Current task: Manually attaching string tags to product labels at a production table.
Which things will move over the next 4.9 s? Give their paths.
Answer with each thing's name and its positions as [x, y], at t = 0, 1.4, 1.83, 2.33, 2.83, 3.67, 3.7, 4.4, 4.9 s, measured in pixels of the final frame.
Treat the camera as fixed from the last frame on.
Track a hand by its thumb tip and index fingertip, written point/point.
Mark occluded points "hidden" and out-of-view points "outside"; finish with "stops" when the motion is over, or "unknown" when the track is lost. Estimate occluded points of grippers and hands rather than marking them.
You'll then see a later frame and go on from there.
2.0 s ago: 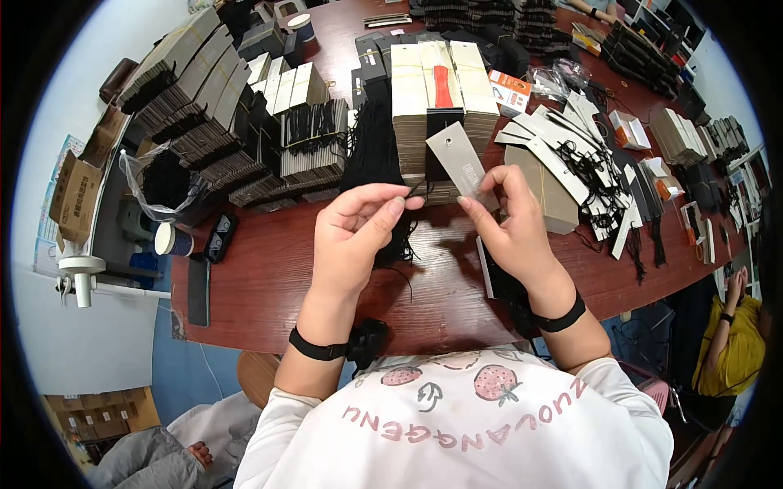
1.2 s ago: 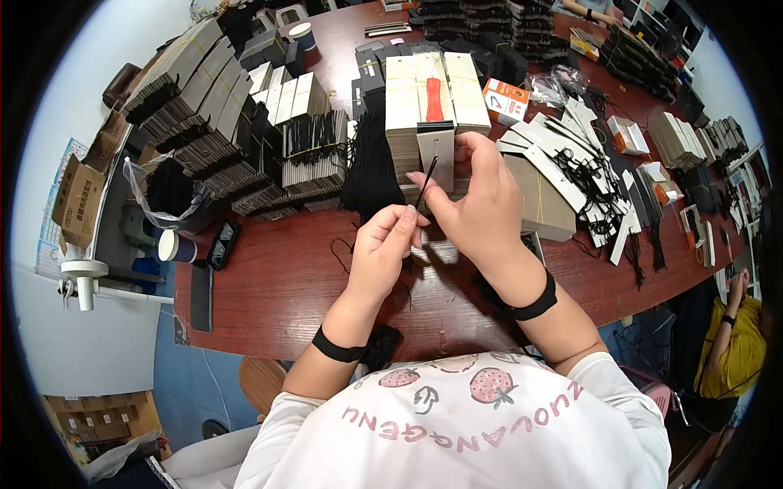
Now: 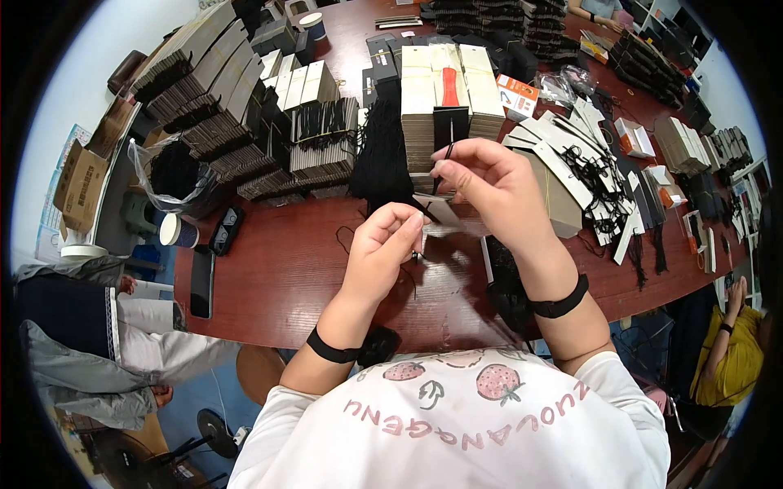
grey-white paper hang tag: [438, 209] [436, 261] [446, 259] [438, 260] [442, 263] [454, 256] [456, 257] [595, 156] [583, 146]
black string loop: [433, 192] [432, 230] [462, 240] [465, 251] [459, 261] [467, 251] [473, 252] hidden hidden
left hand: [413, 219]/[423, 220] [445, 269]/[431, 218] [455, 274]/[450, 229] [448, 274]/[449, 235] [448, 274]/[453, 239] [449, 267]/[461, 229] [452, 270]/[464, 232] [408, 278]/[409, 271] [411, 277]/[407, 267]
right hand: [446, 169]/[445, 165] [440, 233]/[423, 230] [486, 214]/[472, 218] [483, 249]/[479, 244] [464, 252]/[471, 266] [478, 251]/[491, 262] [476, 254]/[489, 262] [615, 181]/[615, 190] [589, 180]/[595, 175]

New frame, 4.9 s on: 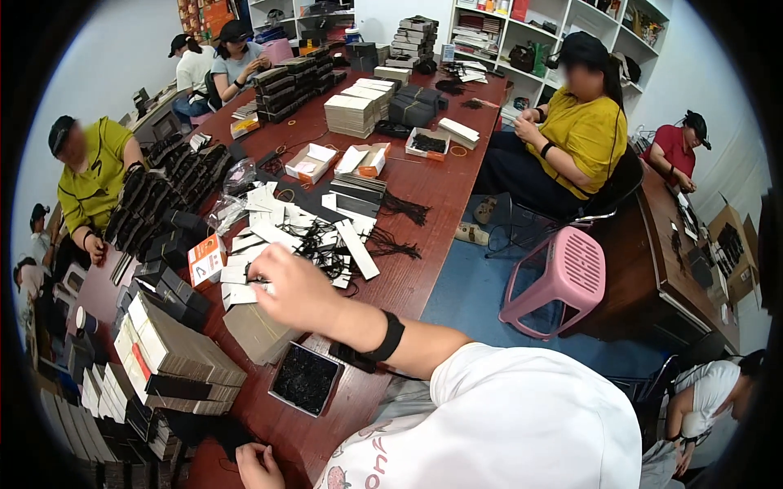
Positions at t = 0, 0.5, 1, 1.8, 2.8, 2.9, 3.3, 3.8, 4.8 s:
black string loop: hidden hidden [250, 446] [253, 444] [235, 460] [231, 458] [243, 423] [228, 426] [245, 437]
left hand: [272, 451]/[265, 448] [259, 449]/[255, 447] [246, 445]/[240, 448] [232, 451]/[232, 442] [194, 473]/[185, 469] [193, 475]/[183, 469] [252, 467]/[265, 459] [225, 481]/[211, 459] [244, 441]/[245, 434]
right hand: [260, 290]/[262, 279] [262, 444]/[259, 437] [260, 442]/[254, 434] [276, 443]/[276, 445] [307, 442]/[298, 446] [297, 435]/[287, 436] [222, 359]/[217, 362] [237, 366]/[235, 365] [248, 443]/[237, 431]

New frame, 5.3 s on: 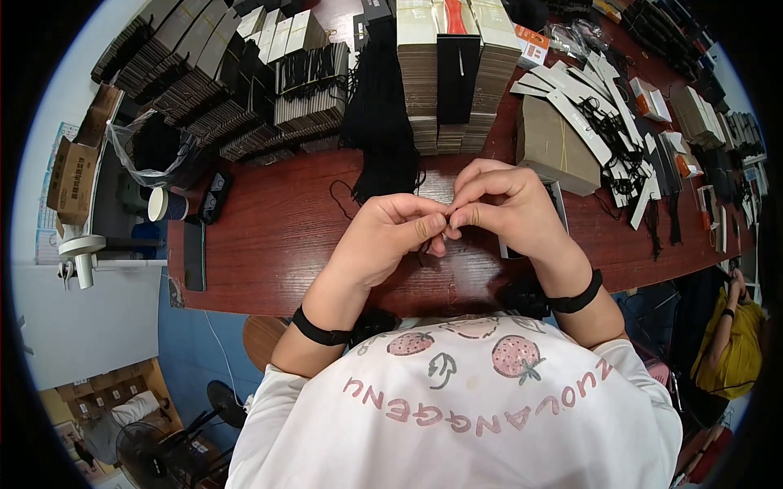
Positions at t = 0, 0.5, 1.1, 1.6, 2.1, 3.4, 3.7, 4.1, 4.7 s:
black string loop: [447, 218] [448, 196] [457, 201] [459, 199] [464, 199] [462, 195] [463, 194] [461, 195] [466, 200]
small black safety pin: hidden hidden hidden hidden [529, 202] [476, 197] [471, 198] [465, 202] [465, 208]
left hand: [442, 219]/[452, 215] [437, 206]/[442, 203] [445, 208]/[448, 206] [447, 208]/[450, 206] [453, 207]/[455, 205] [449, 203]/[452, 201] [451, 204]/[455, 203] [448, 204]/[452, 200] [453, 208]/[459, 203]
right hand: [455, 220]/[454, 212] [514, 204]/[517, 198] [523, 217]/[526, 213] [520, 223]/[524, 216] [533, 205]/[527, 193] [487, 209]/[486, 202] [483, 210]/[481, 202] [476, 212]/[476, 206] [472, 208]/[470, 197]

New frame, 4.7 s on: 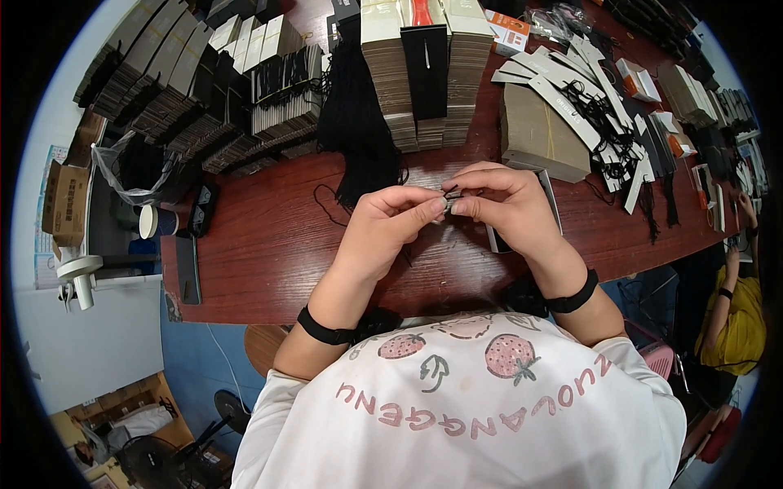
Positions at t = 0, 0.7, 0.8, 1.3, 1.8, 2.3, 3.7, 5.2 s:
black string loop: [449, 196] [440, 225] [433, 223] [449, 177] [453, 183] [453, 185] [451, 191] [449, 204]
left hand: [436, 205]/[443, 199] [433, 226]/[425, 228] [422, 217]/[413, 222] [430, 192]/[424, 180] [437, 208]/[438, 203] [436, 205]/[436, 194] [432, 202]/[438, 198] [429, 211]/[434, 206]
right hand: [456, 204]/[453, 192] [467, 208]/[461, 200] [464, 219]/[458, 211] [452, 221]/[452, 212] [456, 197]/[455, 199] [457, 193]/[462, 190] [464, 192]/[471, 187] [452, 218]/[451, 210]

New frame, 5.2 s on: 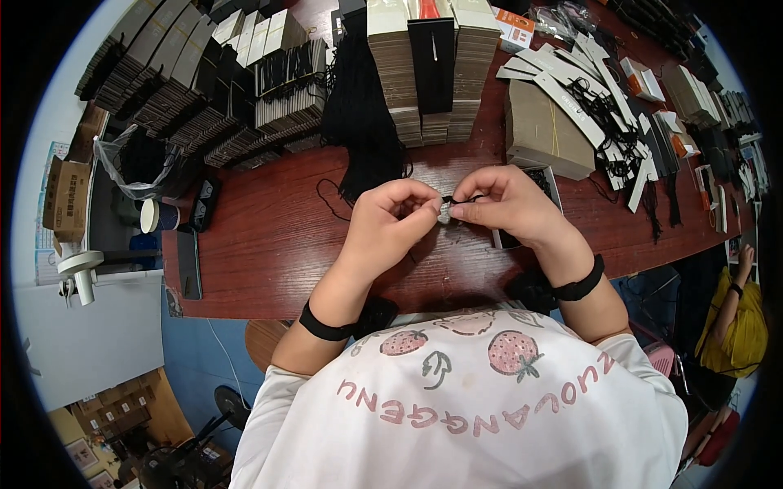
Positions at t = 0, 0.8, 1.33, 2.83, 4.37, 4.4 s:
black string loop: [453, 199] [453, 199] [448, 207] [465, 196] [460, 137] [453, 129]
left hand: [433, 206]/[438, 202] [432, 209]/[437, 204] [429, 214]/[433, 210] [416, 224]/[399, 234] [450, 139]/[456, 150] [445, 134]/[451, 145]
right hand: [456, 213]/[455, 206] [466, 208]/[465, 204] [467, 209]/[460, 207] [517, 177]/[521, 175] [577, 126]/[593, 124] [575, 128]/[591, 125]

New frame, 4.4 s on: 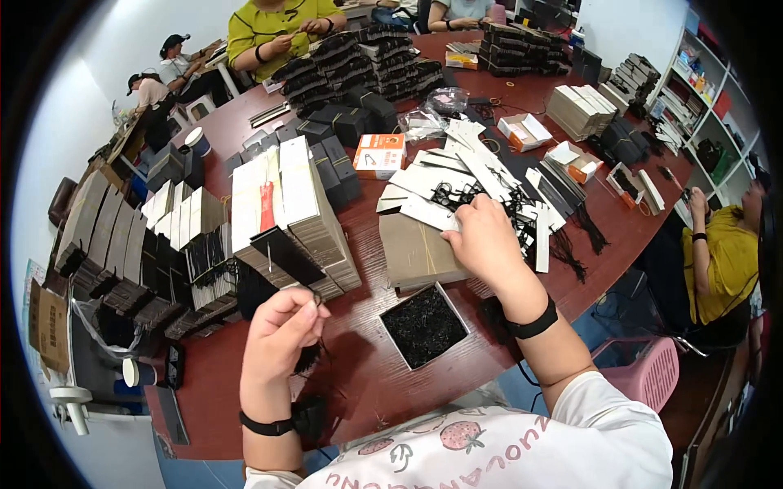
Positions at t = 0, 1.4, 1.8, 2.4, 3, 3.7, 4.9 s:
black string loop: [317, 298] [285, 264] [272, 273] [272, 273] [254, 281] [251, 313] [261, 314]
grey-white paper hang tag: [432, 214] [296, 268] [285, 265] [275, 280] [274, 284] [266, 306] [283, 311]
left hand: [310, 305]/[320, 310] [281, 274]/[287, 283] [279, 272]/[279, 279] [249, 298]/[257, 311] [222, 305]/[231, 314] [244, 334]/[240, 339] [237, 342]/[239, 339]
right hand: [453, 230]/[467, 219] [320, 285]/[343, 264] [305, 264]/[277, 220] [301, 273]/[283, 253] [294, 271]/[287, 258] [275, 304]/[278, 292] [295, 257]/[294, 271]

